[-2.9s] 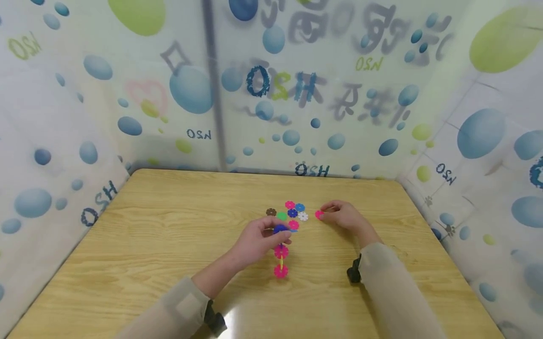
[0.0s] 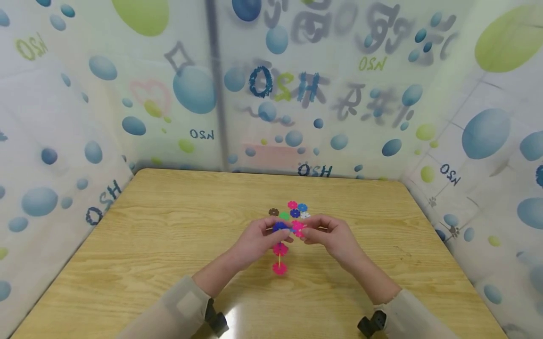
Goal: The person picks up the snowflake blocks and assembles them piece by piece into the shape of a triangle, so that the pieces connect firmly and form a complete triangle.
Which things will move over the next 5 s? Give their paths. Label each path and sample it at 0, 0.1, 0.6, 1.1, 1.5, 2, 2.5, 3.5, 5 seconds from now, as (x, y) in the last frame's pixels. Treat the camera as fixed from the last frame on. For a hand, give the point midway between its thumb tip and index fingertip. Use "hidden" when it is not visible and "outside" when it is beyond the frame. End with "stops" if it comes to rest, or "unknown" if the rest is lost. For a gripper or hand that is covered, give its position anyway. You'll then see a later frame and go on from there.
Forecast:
multicolored snowflake block assembly: (280, 244) (279, 244) (274, 242) (272, 241) (271, 241) (272, 242) (271, 242) stops
pink snowflake block: (298, 229) (298, 229) (293, 226) (289, 224) stops
white snowflake block: (305, 215) (305, 215) (305, 215) (305, 215) (305, 215) (304, 217) (307, 219) (300, 224) (295, 223)
right hand: (297, 227) (296, 226) (299, 221) (306, 217) (302, 216) (301, 216) (303, 219) (297, 223) (295, 224)

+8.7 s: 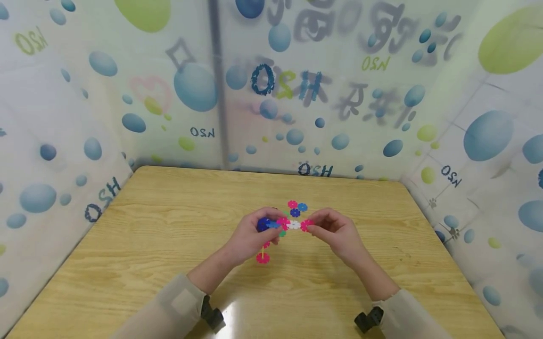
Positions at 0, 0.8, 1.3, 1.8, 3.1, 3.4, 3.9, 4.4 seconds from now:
pink snowflake block: (283, 223) (283, 223) (283, 223) (282, 223) (274, 218) stops
white snowflake block: (294, 225) (294, 224) (294, 223) (293, 223) (285, 218) stops
pink snowflake block: (306, 225) (305, 224) (303, 223) (301, 223) (295, 217) stops
green snowflake block: (283, 234) (283, 234) (283, 234) (283, 234) (283, 234) (283, 234) (282, 232) (295, 231)
left hand: (279, 223) (280, 222) (280, 222) (281, 222) (271, 215) stops
right hand: (304, 225) (303, 223) (300, 221) (298, 222) (285, 226) (280, 231) (277, 233) (292, 230)

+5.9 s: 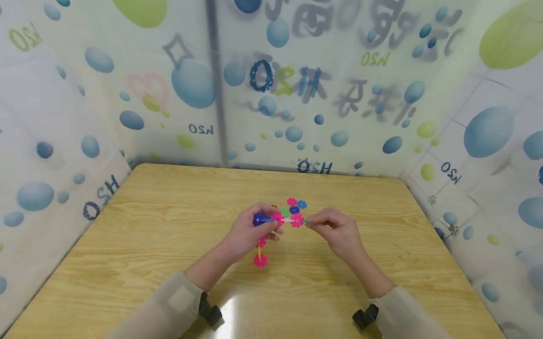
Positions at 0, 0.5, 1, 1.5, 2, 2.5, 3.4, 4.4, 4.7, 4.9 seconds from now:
multicolored snowflake block assembly: (260, 236) (261, 235) (258, 234) (257, 234) (259, 236) (259, 235) (271, 230) (278, 216) (279, 219) (278, 221)
pink snowflake block: (277, 218) (279, 218) (276, 215) (275, 216) (278, 219) (278, 218) (289, 214) (297, 211) (297, 217) (294, 221)
white snowflake block: (288, 219) (289, 218) (286, 217) (285, 216) (287, 218) (287, 217) (298, 212) (307, 211) (305, 216) (303, 221)
pink snowflake block: (297, 219) (298, 218) (296, 217) (295, 217) (296, 217) (296, 218) (308, 215) (317, 213) (315, 217) (313, 221)
green snowflake block: (307, 222) (308, 221) (305, 220) (305, 217) (306, 215) (306, 216) (319, 215) (326, 214) (325, 216) (322, 220)
right hand: (304, 223) (306, 222) (303, 223) (302, 217) (303, 218) (302, 220) (305, 215) (313, 214) (311, 216) (309, 221)

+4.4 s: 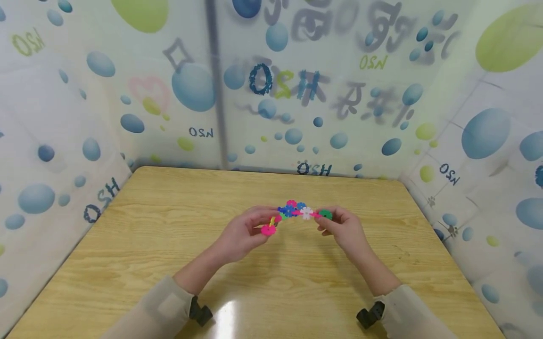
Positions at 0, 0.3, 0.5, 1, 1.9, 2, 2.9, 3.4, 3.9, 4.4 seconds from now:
multicolored snowflake block assembly: (278, 218) (279, 220) (277, 223) (276, 229) (271, 235) stops
pink snowflake block: (297, 213) (296, 218) (294, 223) (291, 233) (284, 243) (284, 243) (288, 247) stops
white snowflake block: (306, 213) (305, 217) (303, 223) (299, 233) (292, 245) (292, 245) (295, 248) stops
pink snowflake block: (316, 215) (315, 218) (312, 222) (309, 232) (299, 246) (300, 245) (302, 248) (303, 248) stops
green snowflake block: (326, 216) (324, 217) (322, 221) (317, 231) (306, 249) (306, 248) (310, 250) (310, 250) (312, 251) (314, 254)
light blue snowflake block: (301, 205) (301, 205) (301, 205) (301, 205) (301, 205) (301, 205) (308, 208) (299, 217) (289, 222) (288, 223)
right hand: (312, 215) (310, 218) (309, 223) (307, 231) (307, 217) (305, 211) (303, 209) (296, 215) (287, 220) (284, 220)

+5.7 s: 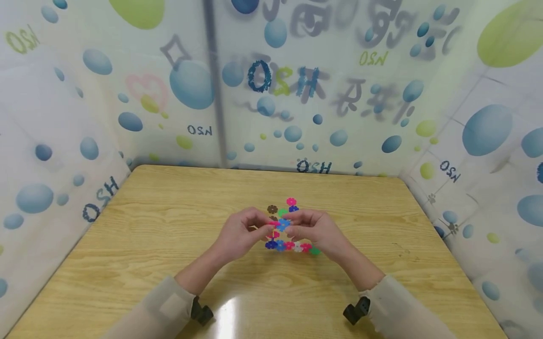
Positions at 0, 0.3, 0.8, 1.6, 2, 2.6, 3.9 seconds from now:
dark blue snowflake block: (294, 209) (294, 209) (294, 209) (294, 209) (293, 214) (296, 215) (293, 227)
right hand: (280, 224) (279, 223) (280, 224) (292, 211) (292, 215) (292, 215) (291, 226)

